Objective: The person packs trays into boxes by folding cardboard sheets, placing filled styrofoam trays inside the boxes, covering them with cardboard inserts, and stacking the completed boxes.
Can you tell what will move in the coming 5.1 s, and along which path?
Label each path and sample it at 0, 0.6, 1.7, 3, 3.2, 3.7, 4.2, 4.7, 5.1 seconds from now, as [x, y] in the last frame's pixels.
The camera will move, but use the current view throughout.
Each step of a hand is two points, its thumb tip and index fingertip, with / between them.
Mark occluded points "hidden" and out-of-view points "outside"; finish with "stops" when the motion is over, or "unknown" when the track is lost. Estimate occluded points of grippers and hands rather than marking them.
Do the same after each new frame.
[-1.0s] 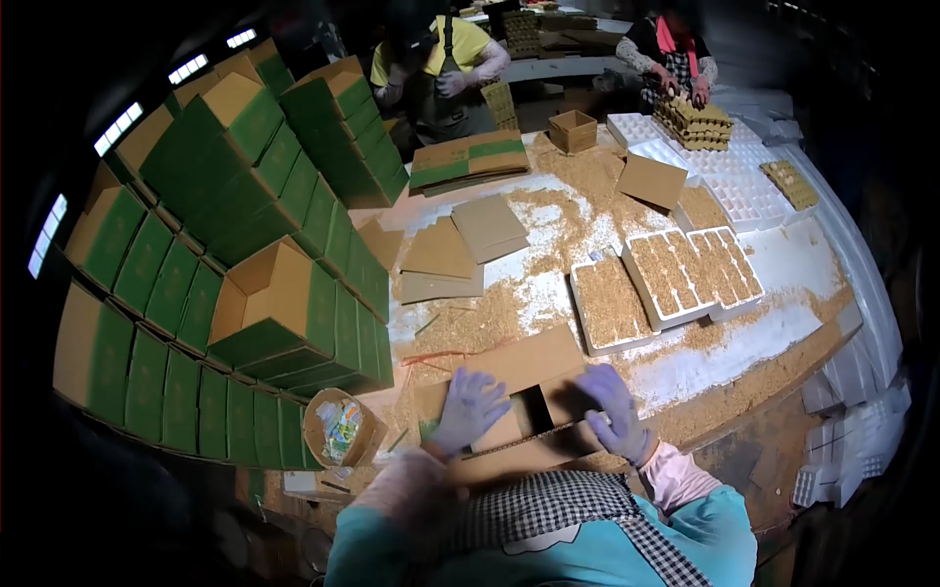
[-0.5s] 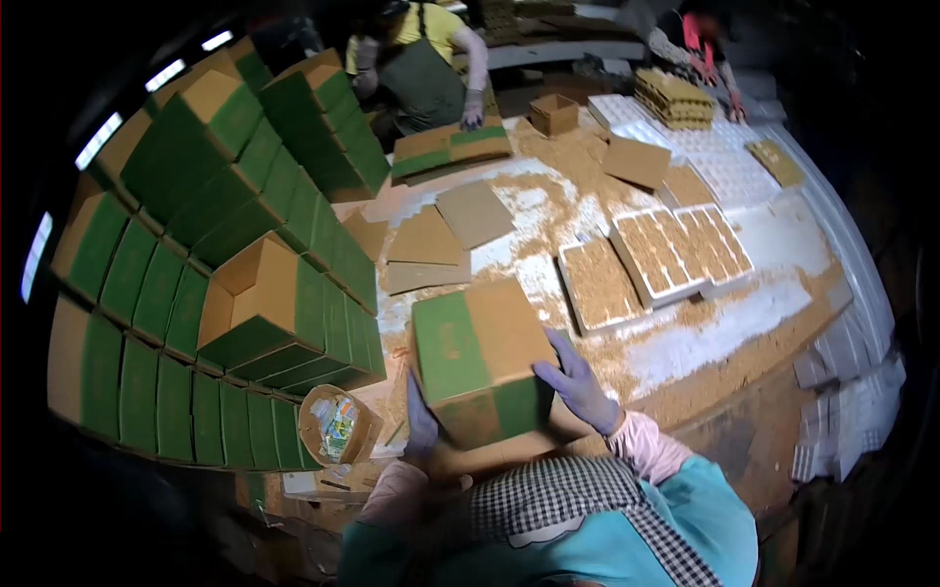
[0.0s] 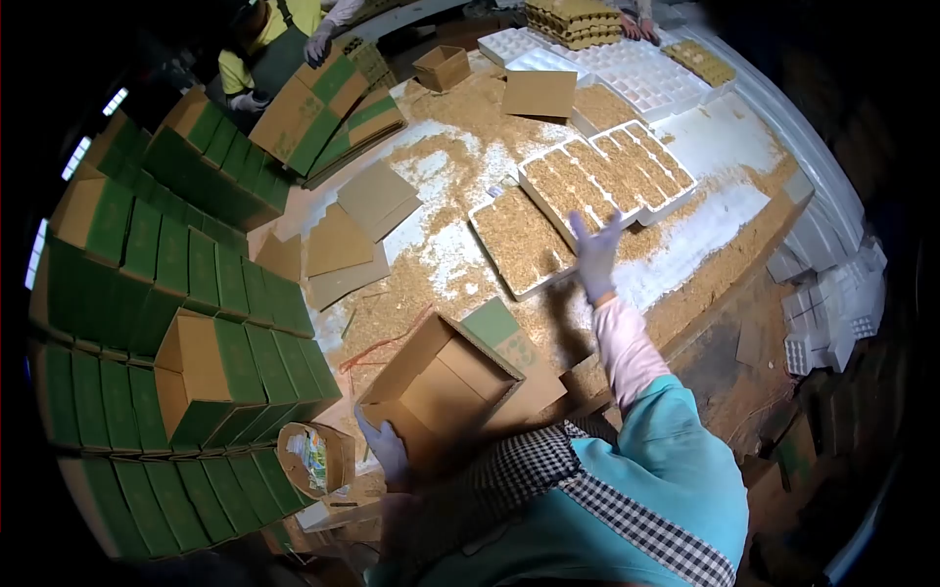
green and brown cardboard box: [438, 393] [447, 391] [462, 393] [462, 393] [462, 393] [462, 393] [445, 392] [230, 288] [176, 367]
filled white styrofoam tray: [577, 191] [515, 270] [429, 392] [430, 390] [430, 390] hidden hidden hidden hidden
brown cardboard insert sheet: [336, 242] [336, 242] [336, 242] [342, 263] [331, 300] [432, 394] [435, 390] [232, 236] [180, 342]
left hand: [390, 421]/[361, 398] [386, 410]/[364, 394] [371, 405]/[358, 390] [413, 411]/[404, 399] [355, 423]/[335, 410] [422, 432]/[412, 413] [423, 414]/[395, 398] [180, 433]/[178, 436] [198, 428]/[189, 438]
right hand: [577, 212]/[612, 211] [579, 271]/[563, 265] [436, 361]/[437, 331] [380, 272]/[369, 266] [385, 298]/[373, 290] [457, 397]/[455, 374] [466, 367]/[474, 329] [279, 285]/[279, 272] [173, 355]/[205, 320]

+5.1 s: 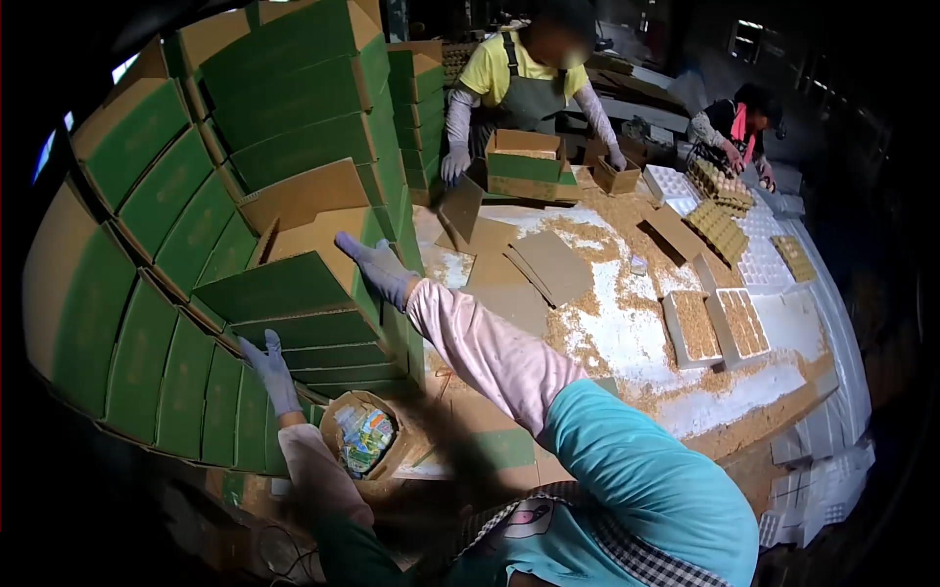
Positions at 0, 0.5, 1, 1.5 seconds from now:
green and brown cardboard box: [499, 437] [543, 438] [601, 386] [617, 413]
left hand: [268, 331]/[240, 332] [501, 497]/[478, 466] [502, 435]/[486, 421] [532, 427]/[526, 400]
right hand: [339, 241]/[375, 240] [593, 487]/[626, 438] [659, 394]/[668, 366] [662, 370]/[662, 341]

